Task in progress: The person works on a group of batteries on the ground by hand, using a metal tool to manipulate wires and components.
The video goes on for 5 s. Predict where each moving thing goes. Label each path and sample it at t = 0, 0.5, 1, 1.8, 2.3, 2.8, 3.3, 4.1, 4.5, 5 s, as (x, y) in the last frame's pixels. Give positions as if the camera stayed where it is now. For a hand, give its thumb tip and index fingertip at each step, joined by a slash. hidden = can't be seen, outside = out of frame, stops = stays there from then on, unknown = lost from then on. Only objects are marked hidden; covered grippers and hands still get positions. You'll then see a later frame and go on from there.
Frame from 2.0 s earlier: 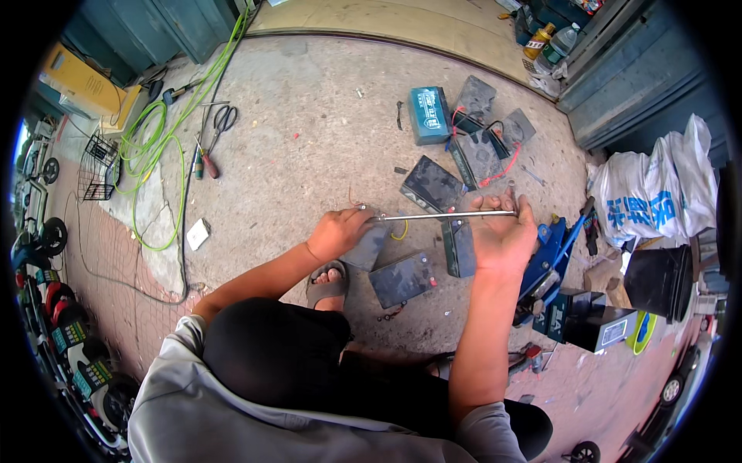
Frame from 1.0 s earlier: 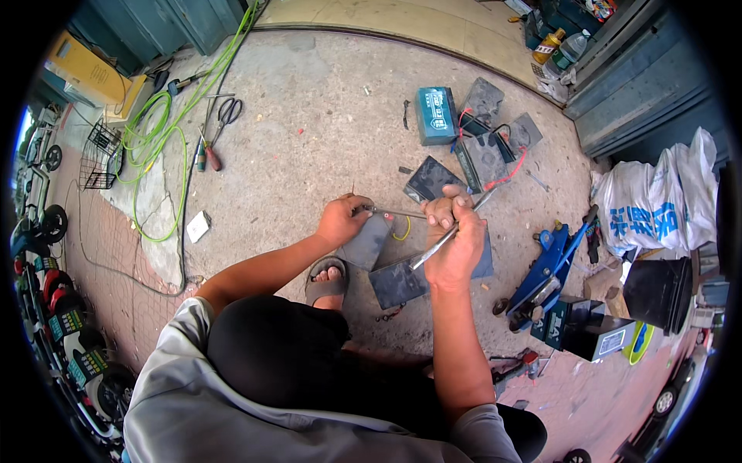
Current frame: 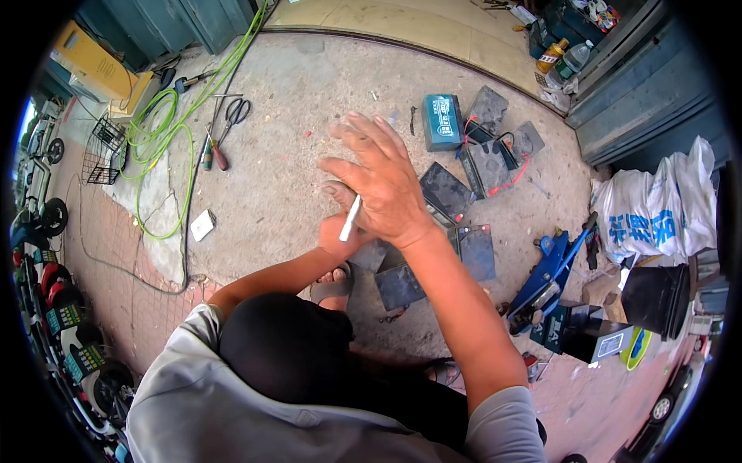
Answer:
metal T-handle socket wrench: (351, 212) (375, 190) (367, 181) (418, 187) (584, 251) (589, 344) (590, 330) (591, 337) (582, 335) (580, 322)
short yellow wire: (410, 235) (410, 235) (410, 235) (410, 235) (410, 235) (410, 235) (410, 235) (408, 223) (407, 218) (472, 225)
short red and black wire: (393, 316) (393, 316) (393, 316) (393, 316) (393, 316) (393, 316) (395, 318) (508, 249) (550, 215) (550, 215)
left hand: (375, 227)/(363, 205) (376, 205)/(371, 200) (370, 208)/(368, 201) (375, 209)/(370, 201) (430, 210)/(423, 215) (449, 274)/(447, 231) (416, 310)/(432, 302) (503, 245)/(499, 235) (395, 237)/(395, 233) (467, 234)/(463, 222)
right hand: (336, 175)/(331, 149) (371, 189)/(372, 175) (365, 190)/(371, 177) (430, 173)/(424, 167) (627, 237)/(615, 226) (627, 337)/(619, 325) (610, 317)/(604, 304) (614, 324)/(605, 314) (605, 321)/(596, 312) (596, 317)/(590, 309)

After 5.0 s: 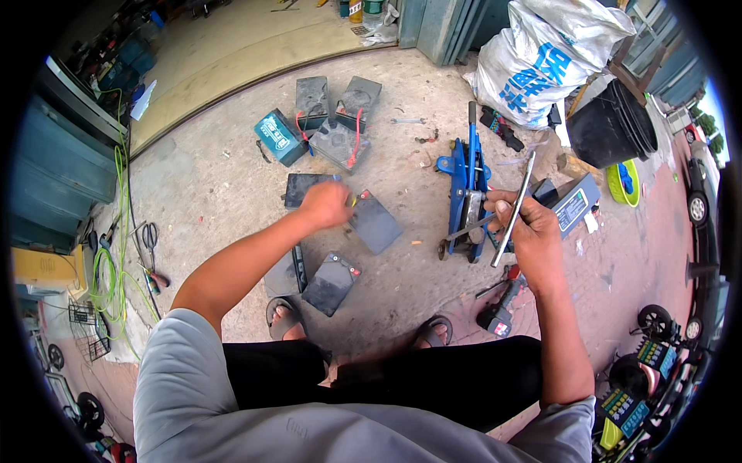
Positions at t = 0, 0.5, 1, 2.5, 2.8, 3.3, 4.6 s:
metal T-handle socket wrench: (485, 221) (481, 215) (450, 206) (340, 202) (294, 161) (293, 187) (307, 199)
short yellow wire: (351, 201) (396, 116) stops
dusty black battery: (308, 190) (322, 193) (313, 215) (296, 218) (292, 217) (291, 217) (289, 207)
left hand: (349, 212)/(342, 204) (319, 219)/(320, 170) (302, 237)/(315, 200) (332, 226)/(339, 208) (333, 236)/(323, 197) (333, 238)/(327, 203) (322, 227)/(326, 210)
right hand: (500, 205)/(490, 200) (516, 209)/(492, 200) (485, 206)/(474, 208) (344, 188)/(351, 192) (307, 166)/(308, 159) (294, 185)/(304, 178) (299, 201)/(299, 188)

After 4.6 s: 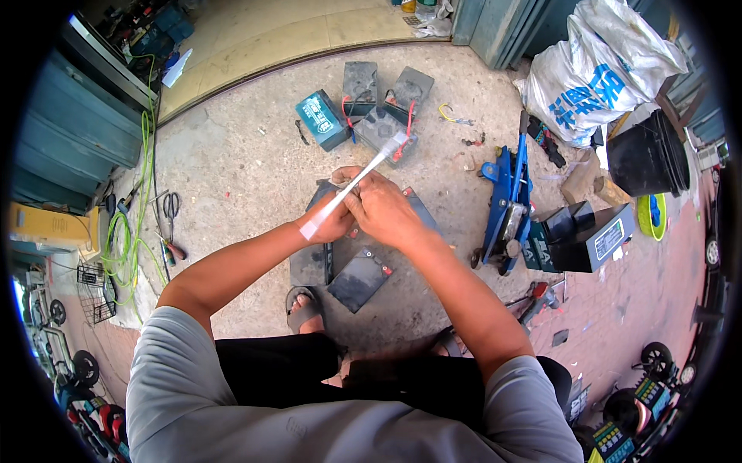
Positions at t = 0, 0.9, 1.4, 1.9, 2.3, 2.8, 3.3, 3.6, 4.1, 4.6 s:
metal T-handle socket wrench: (351, 191) (375, 177) (411, 163) (491, 133) (480, 155) (485, 153) (462, 155) (431, 160) (426, 162) (421, 159)
dusty gray battery: (384, 134) (384, 134) (384, 134) (384, 134) (385, 130) (381, 141) (386, 161) stops
red battery wire: (409, 123) (409, 123) (409, 123) (409, 123) (409, 123) (408, 121) (400, 142) stops
left hand: (361, 221)/(368, 204) (365, 218)/(368, 202) (368, 217)/(365, 205) (409, 171)/(404, 144) (403, 156)/(399, 138) (401, 156)/(398, 161) (387, 185)/(382, 164) (383, 188)/(380, 166) (386, 196)/(388, 161) (389, 195)/(392, 161)
right hand: (344, 193)/(345, 178) (369, 162)/(361, 160) (443, 120)/(435, 110) (544, 99)/(524, 83) (516, 100)/(493, 94) (511, 100)/(489, 95) (512, 102)/(480, 125) (477, 110)/(463, 143) (474, 110)/(464, 148) (424, 127)/(423, 117)

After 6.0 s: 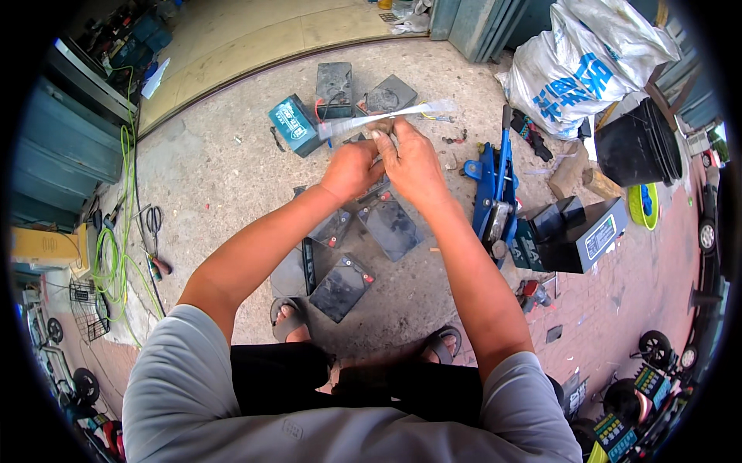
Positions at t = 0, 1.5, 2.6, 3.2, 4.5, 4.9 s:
metal T-handle socket wrench: (381, 141) (475, 122) (386, 173) (380, 183) (351, 141) (358, 155)
dusty gray battery: (361, 162) (361, 162) (357, 164) (360, 166) (351, 163) (345, 157)
left hand: (384, 164)/(382, 157) (408, 170)/(403, 142) (365, 187)/(365, 171) (369, 186)/(364, 167) (362, 195)/(364, 165) (361, 191)/(360, 185)
right hand: (380, 137)/(382, 127) (550, 88)/(512, 71) (423, 105)/(425, 150) (401, 126)/(409, 171) (354, 127)/(341, 115) (342, 144)/(361, 113)

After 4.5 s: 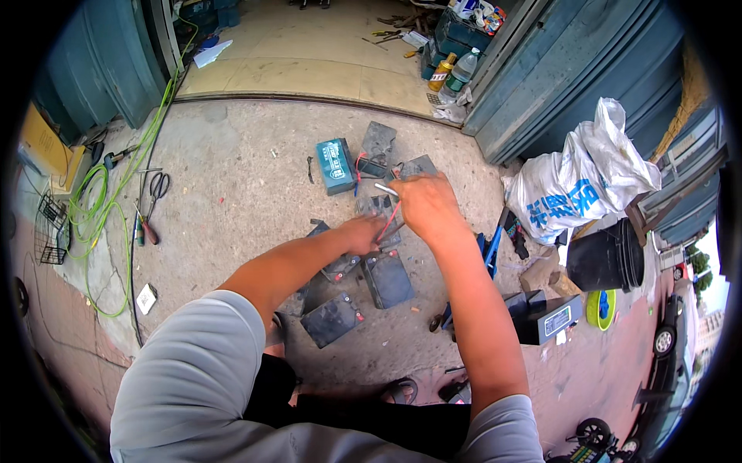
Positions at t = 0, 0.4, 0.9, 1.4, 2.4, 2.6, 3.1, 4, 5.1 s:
metal T-handle socket wrench: (400, 203) (395, 214) (389, 219) (401, 214) (476, 233) (480, 240) (519, 250) (507, 334) (487, 342)
dusty gray battery: (378, 218) (384, 212) (384, 212) (384, 212) (384, 212) (390, 226) (380, 226) (372, 224) (343, 249)
red battery wire: (391, 219) (391, 219) (391, 219) (391, 219) (421, 219) (404, 212) stops
left hand: (374, 247)/(383, 222) (381, 243)/(381, 238) (381, 244)/(381, 236) (392, 241)/(388, 235) (411, 243)/(416, 221) (373, 238)/(399, 219) (358, 233)/(386, 218) (349, 236)/(362, 199) (352, 215)/(343, 182)
right hand: (407, 193)/(399, 180) (395, 203)/(414, 184) (390, 217)/(401, 196) (400, 210)/(405, 196) (497, 209)/(495, 202) (501, 217)/(499, 208) (534, 220)/(524, 211) (504, 330)/(504, 314) (495, 323)/(489, 318)

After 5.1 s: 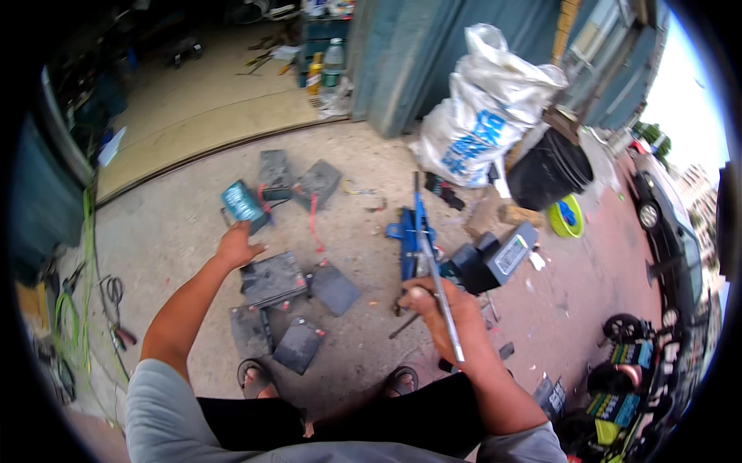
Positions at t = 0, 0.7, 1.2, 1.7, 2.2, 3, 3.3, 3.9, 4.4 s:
metal T-handle socket wrench: (420, 315) (398, 295) (387, 292) (384, 286) (389, 267) (358, 253) (312, 242) (259, 240) (243, 225)
teal labeled battery: (245, 205) (248, 210) (232, 232) (235, 259) (244, 255) stops
dusty dark gray battery: (275, 175) (275, 175) (269, 183) (258, 207) (243, 214) stops
left hand: (271, 247)/(252, 220) (249, 228)/(248, 184) (230, 245)/(219, 218) (228, 265)/(225, 249) (245, 214)/(244, 208) (254, 250)/(223, 241) (253, 251)/(235, 239) stops
right hand: (415, 294)/(413, 290) (402, 274)/(401, 276) (390, 270)/(389, 270) (410, 247)/(412, 231) (446, 223)/(424, 227) (382, 240)/(369, 251) (348, 222)/(334, 227) (271, 218)/(264, 227) (240, 204)/(242, 202)

